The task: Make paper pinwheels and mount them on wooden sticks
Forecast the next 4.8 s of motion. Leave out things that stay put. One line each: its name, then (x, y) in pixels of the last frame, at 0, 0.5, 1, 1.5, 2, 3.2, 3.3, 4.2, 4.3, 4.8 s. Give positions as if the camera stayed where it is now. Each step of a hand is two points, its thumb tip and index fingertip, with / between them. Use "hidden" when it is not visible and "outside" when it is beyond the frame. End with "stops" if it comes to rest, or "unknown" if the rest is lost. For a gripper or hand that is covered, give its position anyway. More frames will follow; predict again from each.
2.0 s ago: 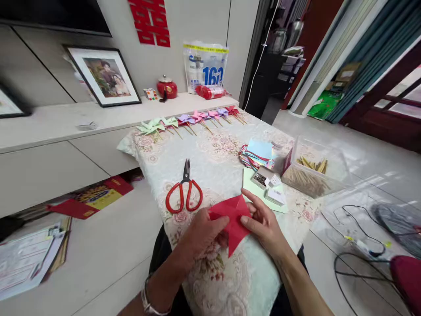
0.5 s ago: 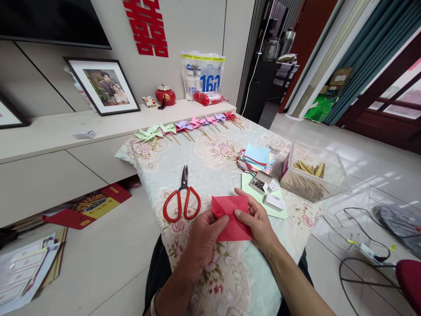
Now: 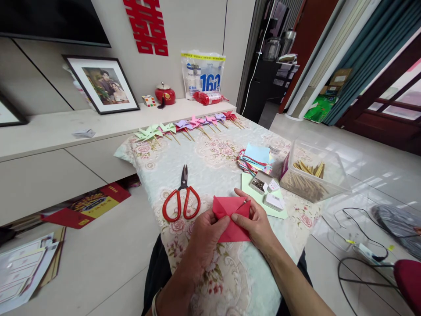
red paper pinwheel: (231, 218) (221, 211) (216, 209) (218, 209) (219, 211) (220, 215) (220, 215) (224, 217) (223, 219) (216, 228)
left hand: (233, 215)/(233, 212) (224, 208)/(222, 204) (219, 207)/(217, 206) (222, 212)/(220, 211) (223, 215)/(221, 213) (225, 218)/(224, 218) (224, 220)/(223, 220) (225, 219)/(223, 220) (223, 221)/(223, 222) (212, 231)/(212, 232)
right hand: (233, 215)/(235, 191) (247, 205)/(249, 194) (232, 221)/(223, 221) (227, 224)/(226, 230) (229, 222)/(227, 227) (231, 223)/(230, 229) (231, 223)/(230, 229) (236, 219)/(233, 220) (243, 213)/(240, 204) (216, 229)/(208, 193)

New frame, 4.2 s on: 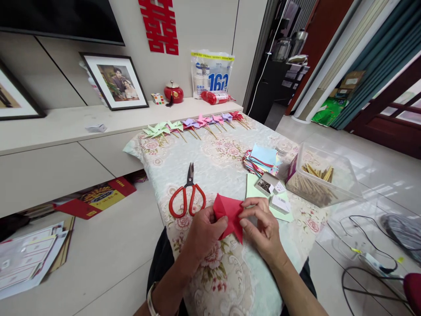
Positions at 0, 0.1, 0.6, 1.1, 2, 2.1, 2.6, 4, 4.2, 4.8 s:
red paper pinwheel: (230, 216) (229, 218) (222, 226) (221, 223) (225, 211) (225, 211) (211, 208) (214, 213) stops
left hand: (230, 218)/(229, 219) (229, 220)/(228, 220) (217, 229)/(217, 230) (216, 226)/(215, 226) (226, 212)/(223, 211) (225, 212)/(222, 212) (213, 205)/(212, 206) (217, 214)/(211, 217) stops
right hand: (242, 219)/(239, 219) (249, 213)/(246, 204) (223, 227)/(214, 192) (223, 227)/(213, 192) (225, 211)/(230, 185) (225, 212)/(229, 186) (228, 211)/(224, 209) (222, 218)/(227, 225) stops

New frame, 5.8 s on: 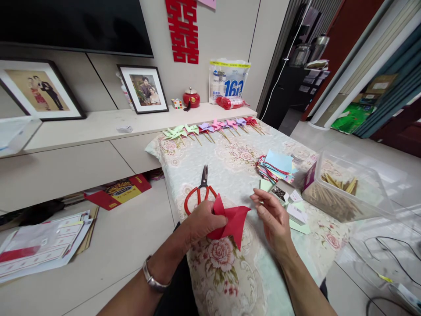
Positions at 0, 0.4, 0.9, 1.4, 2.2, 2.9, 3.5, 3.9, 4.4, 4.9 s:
red paper pinwheel: (230, 220) (232, 221) (238, 220) (240, 219) (241, 213) (228, 207) (228, 209) (232, 210) (233, 213) (234, 213)
left hand: (227, 222)/(223, 223) (228, 224)/(224, 222) (233, 224)/(228, 222) (235, 220)/(233, 218) (242, 212)/(240, 213) (231, 203)/(231, 202) (231, 207)/(229, 208) (235, 211)/(231, 212) (235, 213)/(230, 217) (236, 213)/(231, 217)
right hand: (258, 206)/(255, 191) (237, 225)/(235, 195) (242, 226)/(234, 195) (242, 224)/(238, 192) (244, 212)/(248, 188) (248, 213)/(246, 200) (239, 220)/(236, 223) (240, 220)/(240, 225) (243, 220)/(244, 225) (245, 221)/(243, 224)

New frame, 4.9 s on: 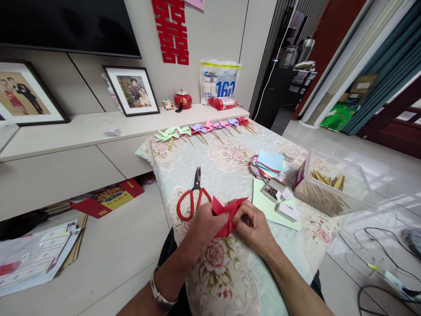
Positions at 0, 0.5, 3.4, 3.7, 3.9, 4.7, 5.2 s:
red paper pinwheel: (228, 214) (228, 215) (238, 181) (232, 181) stops
small metal pin: hidden hidden (265, 179) (245, 173) (245, 174) (239, 179) (236, 180)
left hand: (229, 214)/(224, 218) (228, 216)/(224, 220) (240, 180)/(237, 186) (235, 178)/(234, 182) (234, 179)/(233, 183) (234, 178)/(234, 183) (235, 180)/(237, 180)
right hand: (238, 222)/(237, 225) (238, 222)/(236, 225) (269, 176)/(271, 180) (245, 169)/(248, 175) (246, 171)/(247, 179) (242, 179)/(241, 183) (239, 179)/(239, 185)

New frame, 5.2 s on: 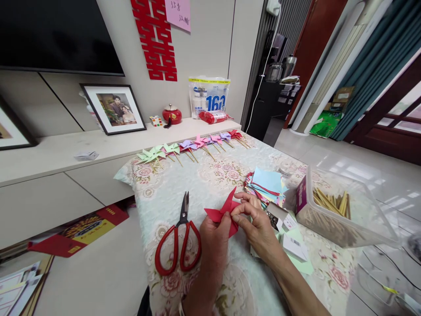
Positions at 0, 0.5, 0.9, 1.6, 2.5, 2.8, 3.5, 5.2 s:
left hand: (229, 211)/(232, 210) (231, 211)/(232, 212) (231, 212)/(232, 211) (232, 213)/(233, 214) (230, 214)/(231, 214) (231, 215)/(229, 215) (239, 214)/(238, 209) (238, 213)/(234, 211)
right hand: (234, 213)/(233, 221) (234, 213)/(233, 218) (234, 212)/(234, 219) (234, 213)/(234, 219) (233, 214)/(231, 198) (233, 214)/(232, 201) (236, 215)/(236, 203) (333, 168)/(337, 167)

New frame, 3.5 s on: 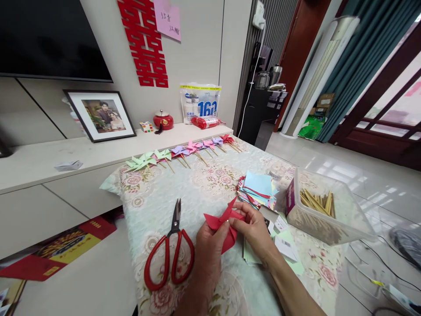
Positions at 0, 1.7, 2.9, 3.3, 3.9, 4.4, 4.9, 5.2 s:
red paper pinwheel: (226, 221) (226, 220) (230, 220) (246, 232) (231, 265) (230, 266) (242, 235) (246, 237)
wooden stick: hidden (326, 187) (229, 263) (229, 263) (222, 224) (216, 229) (227, 219) (232, 223)
left hand: (232, 219)/(230, 214) (230, 218)/(226, 217) (231, 224)/(229, 216) (212, 216)/(218, 209) (197, 220)/(215, 224) (215, 217)/(216, 210) (224, 222)/(228, 217) (230, 225)/(234, 221)
right hand: (228, 220)/(228, 208) (317, 170)/(321, 169) (230, 221)/(232, 224) (246, 228)/(246, 226) (232, 268)/(234, 259) (231, 270)/(231, 260) (238, 234)/(237, 237) (238, 225)/(236, 232)

